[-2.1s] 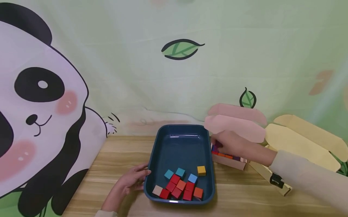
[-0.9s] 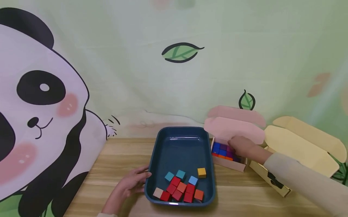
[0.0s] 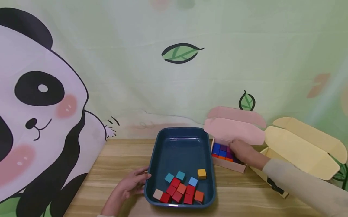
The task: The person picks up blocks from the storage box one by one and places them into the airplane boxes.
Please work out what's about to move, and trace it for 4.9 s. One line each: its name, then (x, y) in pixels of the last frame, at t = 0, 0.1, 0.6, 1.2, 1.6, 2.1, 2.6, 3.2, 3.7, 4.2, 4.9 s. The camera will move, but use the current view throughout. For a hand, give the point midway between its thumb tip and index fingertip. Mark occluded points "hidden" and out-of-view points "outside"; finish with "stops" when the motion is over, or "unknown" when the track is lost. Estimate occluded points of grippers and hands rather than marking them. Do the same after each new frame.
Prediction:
light blue block: (193, 182) (193, 182) (193, 182) (193, 182) (193, 182) hidden hidden (202, 164) (221, 146) (233, 146) (238, 155)
right hand: (225, 146) (226, 147) (227, 147) (219, 146) (199, 164) (188, 180) (186, 179) (197, 158) (215, 142) (226, 142) (231, 147)

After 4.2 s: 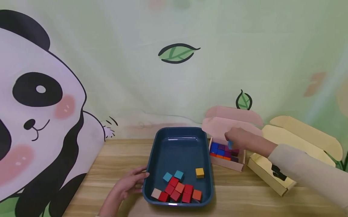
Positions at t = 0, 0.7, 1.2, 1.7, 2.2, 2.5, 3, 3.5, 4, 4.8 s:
light blue block: (231, 145) (236, 153) (234, 155) hidden hidden hidden (235, 156) stops
teal block: (178, 175) (178, 175) (178, 175) (178, 175) (178, 175) (178, 175) (178, 175) (177, 176) (197, 157) (251, 150)
right hand: (224, 141) (228, 146) (226, 149) (224, 150) (206, 148) (183, 159) (177, 169) (175, 173) (191, 156) (243, 146)

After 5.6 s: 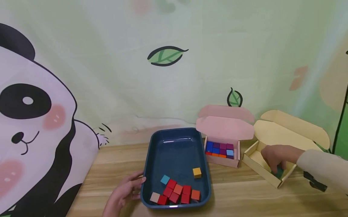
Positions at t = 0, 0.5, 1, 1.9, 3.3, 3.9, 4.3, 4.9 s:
teal block: (278, 172) (267, 180) stops
teal block: (165, 180) (165, 180) (165, 180) (161, 178) (186, 150) (223, 147) (249, 147) (271, 163)
right hand: (266, 165) (263, 166) (206, 155) (161, 179) (182, 148) (216, 146) (240, 146) (261, 159)

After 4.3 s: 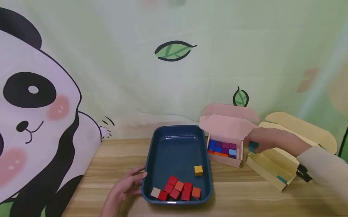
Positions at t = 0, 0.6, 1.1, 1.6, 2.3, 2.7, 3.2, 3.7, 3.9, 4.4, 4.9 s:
teal block: (253, 147) (275, 165) (280, 173) (284, 176) (279, 179) stops
red block: (173, 181) (173, 181) (173, 181) (173, 181) (173, 181) (173, 181) (173, 181) (173, 181) (171, 180) (174, 180) (183, 164)
right hand: (243, 146) (264, 160) (269, 167) (271, 168) (264, 169) unknown

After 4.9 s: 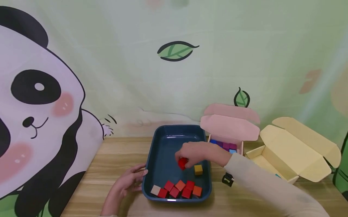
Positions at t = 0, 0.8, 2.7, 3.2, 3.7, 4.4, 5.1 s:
red block: (183, 163) (212, 153) hidden hidden (285, 175) stops
right hand: (179, 161) (206, 151) unknown

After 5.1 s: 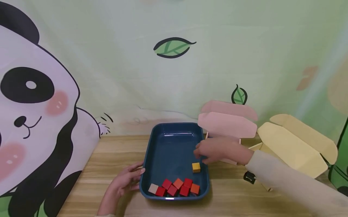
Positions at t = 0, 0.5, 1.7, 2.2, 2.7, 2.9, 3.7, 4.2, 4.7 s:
red block: (167, 184) (167, 184) (165, 181) (182, 166) (215, 154) (228, 152) (262, 160) (262, 169) (265, 173)
right hand: (196, 157) (170, 167) (165, 179) (179, 164) (209, 151) (222, 149) (253, 157) (253, 167) unknown

